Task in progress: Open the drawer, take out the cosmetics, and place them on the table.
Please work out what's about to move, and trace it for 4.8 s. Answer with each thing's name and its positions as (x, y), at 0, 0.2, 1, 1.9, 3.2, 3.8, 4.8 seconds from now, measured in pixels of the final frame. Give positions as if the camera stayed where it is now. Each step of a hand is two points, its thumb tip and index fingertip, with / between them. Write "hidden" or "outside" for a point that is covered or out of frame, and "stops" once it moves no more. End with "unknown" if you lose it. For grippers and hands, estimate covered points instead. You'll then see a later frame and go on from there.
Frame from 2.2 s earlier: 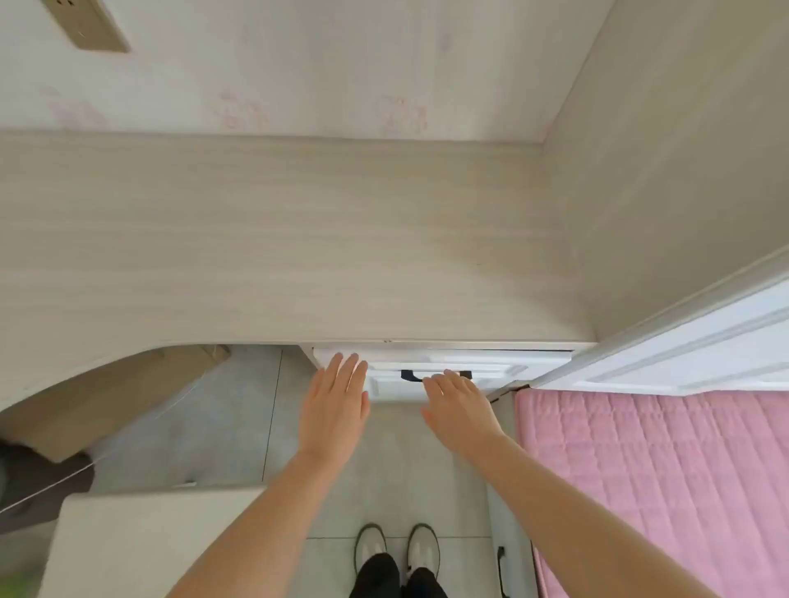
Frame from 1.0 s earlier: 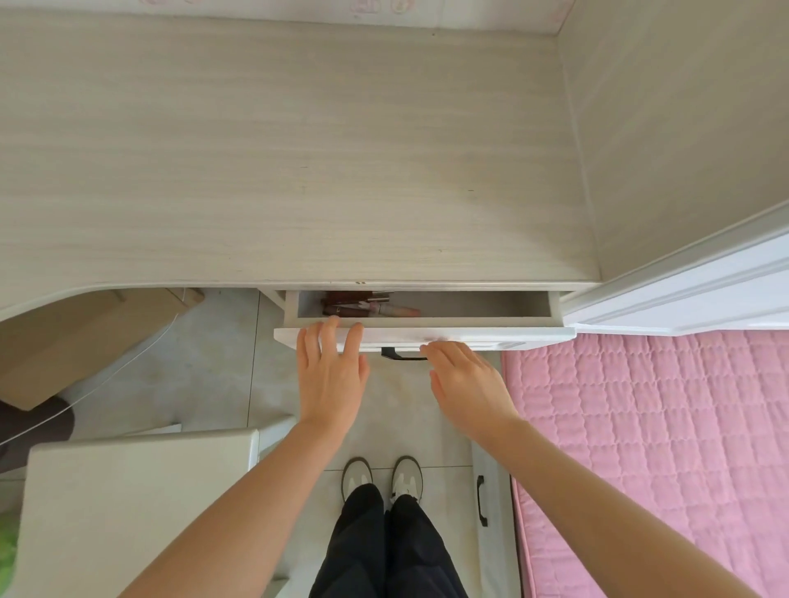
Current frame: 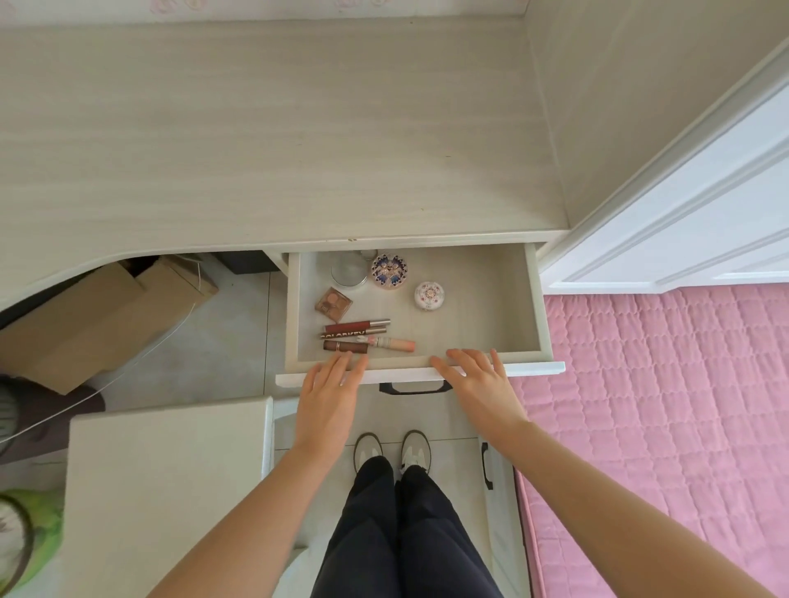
white drawer with black handle: (417, 314) (418, 323) (427, 332) stops
round white compact with metal ring: (349, 269) (349, 269) (349, 269) (346, 261) (302, 258) (160, 177) (177, 120)
round rose-gold compact with blue pattern: (388, 270) (388, 270) (388, 270) (376, 259) (344, 265) (228, 166) (236, 120)
left hand: (342, 402)/(358, 361) (341, 428)/(357, 384) (358, 365)/(355, 359) (360, 303)/(338, 281) (334, 299)/(325, 281) (218, 219)/(209, 207) (205, 151)/(193, 146)
right hand: (478, 407)/(444, 366) (484, 427)/(446, 386) (446, 374)/(433, 365) (384, 304)/(410, 285) (380, 309)/(392, 285) (296, 212)/(308, 185) (272, 153)/(282, 134)

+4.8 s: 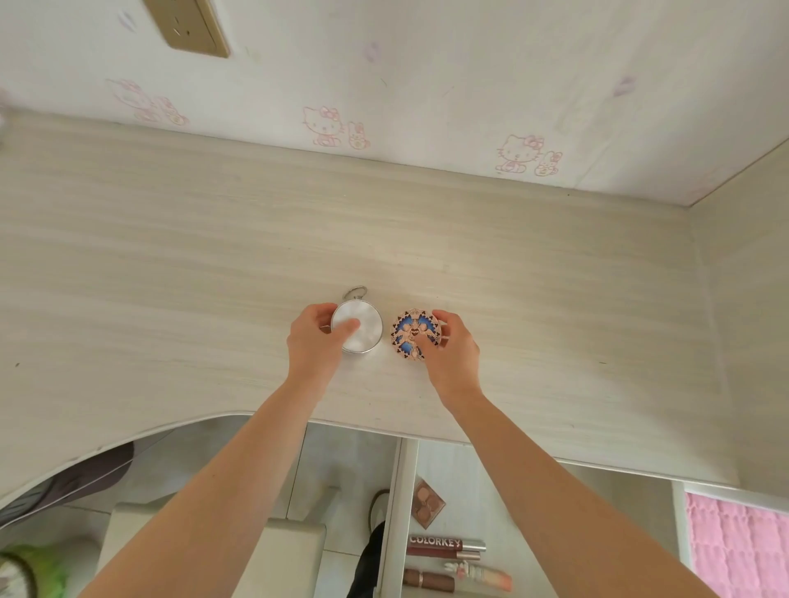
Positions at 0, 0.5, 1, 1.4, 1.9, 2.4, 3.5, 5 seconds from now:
round white compact with metal ring: (356, 325) (357, 328) (359, 329) (376, 306) (394, 273) stops
round rose-gold compact with blue pattern: (417, 334) (412, 340) (409, 338) (426, 318) (436, 282) stops
square brown eyeshadow palette: (427, 503) (427, 503) (427, 503) (427, 503) (427, 503) (427, 503) hidden (443, 504)
left hand: (353, 321)/(339, 306) (353, 323)/(344, 311) (372, 353)/(364, 321) (382, 330)/(380, 301) (399, 296)/(396, 269) (402, 299)/(395, 271) (469, 536)/(472, 513) (439, 519)/(442, 479)
right hand: (421, 333)/(432, 310) (418, 337)/(432, 315) (392, 360)/(409, 314) (415, 337)/(428, 296) (427, 305)/(436, 272) (435, 305)/(445, 269) (537, 555)/(538, 521) (522, 536)/(537, 511)

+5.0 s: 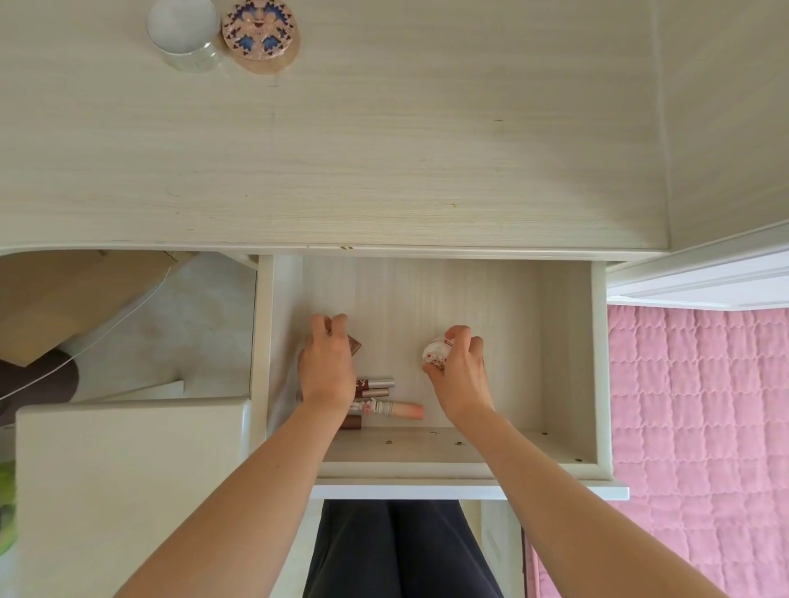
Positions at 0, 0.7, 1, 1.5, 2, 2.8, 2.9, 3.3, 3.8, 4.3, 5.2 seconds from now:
square brown eyeshadow palette: (343, 345) (353, 369) (319, 361) (212, 189) (205, 134) (201, 131) (202, 132) (207, 116) (194, 104) stops
small white floral jar: (439, 356) (437, 373) (415, 344) (302, 183) (251, 115) (252, 115) (256, 119) (256, 99) stops
left hand: (339, 361)/(340, 321) (363, 364)/(360, 342) (330, 356)/(318, 319) (205, 185)/(190, 144) (192, 119)/(185, 87) (195, 126)/(177, 82) (203, 147)/(197, 113) (202, 133)/(202, 107) (192, 146)/(194, 112) (275, 321)/(286, 299) (355, 387)/(363, 373)
right hand: (430, 363)/(447, 336) (423, 374)/(433, 339) (392, 343)/(412, 300) (275, 191)/(309, 145) (223, 109)/(259, 72) (227, 121)/(268, 73) (235, 147)/(263, 79) (245, 126)/(261, 54) (265, 134)/(285, 61) (360, 302)/(355, 251) (391, 412)/(393, 390)

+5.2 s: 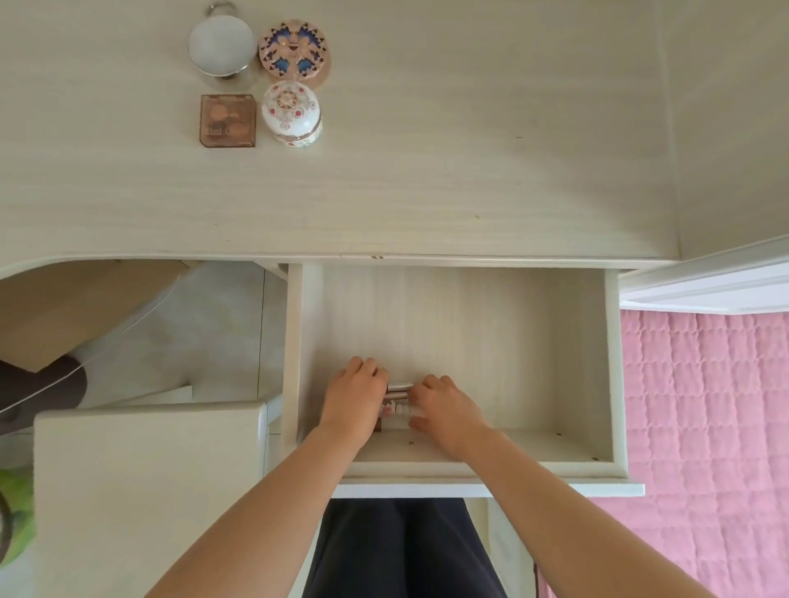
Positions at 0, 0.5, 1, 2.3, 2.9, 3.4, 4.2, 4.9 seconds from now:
red lip tint with silver cap: (385, 388) (385, 378) (373, 338) (375, 410) (370, 381) (372, 365) (384, 375) (382, 164)
brown lipstick with gold band: (375, 425) (375, 425) (375, 425) (369, 426) (374, 394) (395, 373) (406, 372) (400, 167)
slim brown makeup pen with gold cap: (392, 396) (392, 396) (392, 396) (421, 376) (418, 360) (437, 370) (478, 370) (450, 175)
peach lip gloss with ornate cap: (402, 408) (402, 402) (425, 357) (442, 366) (435, 357) (457, 372) (504, 369) (471, 170)
left hand: (376, 390)/(383, 377) (375, 380)/(377, 375) (374, 344)/(375, 334) (359, 412)/(364, 416) (375, 400)/(368, 401) (392, 359)/(394, 358) (397, 352)/(413, 348) (398, 148)/(409, 143)
right hand: (411, 415)/(412, 393) (414, 402)/(412, 386) (426, 375)/(422, 362) (437, 377)/(441, 366) (428, 369)/(434, 360) (438, 369)/(435, 361) (479, 367)/(472, 355) (446, 160)/(444, 156)

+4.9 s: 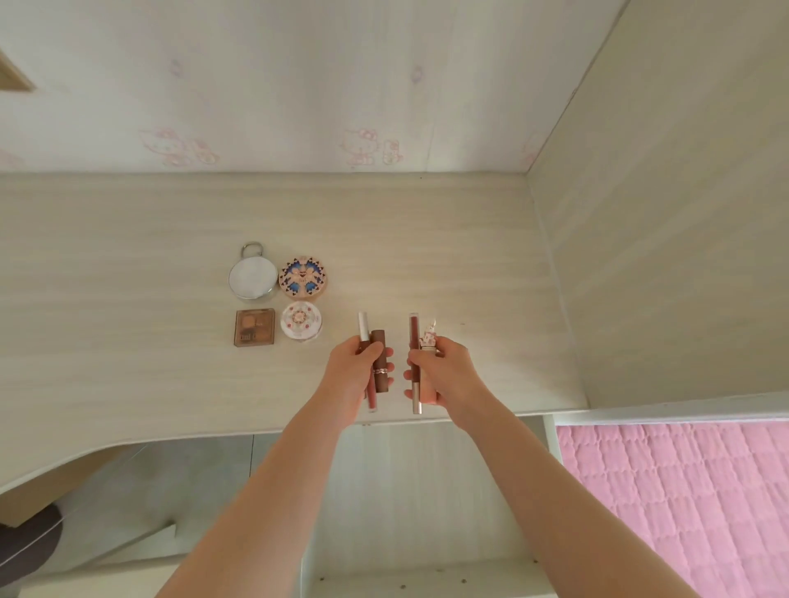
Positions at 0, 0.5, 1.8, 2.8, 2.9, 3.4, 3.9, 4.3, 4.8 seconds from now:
red lip tint with silver cap: (367, 359) (364, 287) (360, 298) (362, 309) stops
brown lipstick with gold band: (380, 360) (370, 290) (377, 310) stops
slim brown makeup pen with gold cap: (415, 363) (403, 312) (391, 306) stops
peach lip gloss with ornate cap: (429, 363) (415, 312) (409, 311) (401, 310) stops
left hand: (378, 348)/(385, 344) (365, 289)/(365, 295) (357, 309)/(361, 299) (358, 398)/(358, 365) (366, 436)/(367, 404) outside/(421, 592) outside outside outside/(405, 595)
right hand: (412, 359)/(410, 353) (403, 305)/(404, 303) (405, 309)/(410, 293) (430, 391)/(425, 367) (440, 426)/(433, 400) outside/(468, 573) outside/(468, 592) outside outside/(471, 578)

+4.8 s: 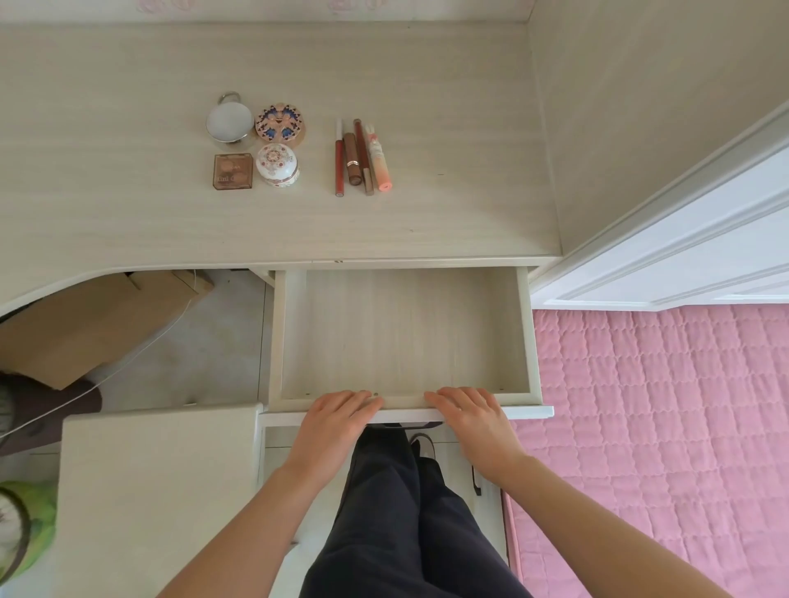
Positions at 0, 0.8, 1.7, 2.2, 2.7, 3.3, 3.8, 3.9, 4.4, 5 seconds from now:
white drawer with black handle: (404, 345) (401, 312) (399, 300) (400, 296) (399, 285) (397, 278) (398, 276) (399, 275) (399, 283) (399, 283)
left hand: (344, 458)/(373, 412) (345, 374)/(371, 337) (328, 326)/(331, 328) (323, 305)/(323, 307) (300, 278)/(311, 290) (302, 265)/(314, 284) (296, 275)/(318, 275) (301, 273)/(326, 272) (401, 334)/(409, 333) (514, 449)/(524, 428)
right hand: (468, 445)/(434, 403) (466, 362)/(430, 327) (473, 337)/(468, 351) (477, 309)/(475, 309) (475, 289)/(474, 290) (475, 287)/(474, 284) (476, 282)/(469, 272) (475, 278)/(471, 274) (480, 355)/(479, 333) (563, 512)/(575, 479)

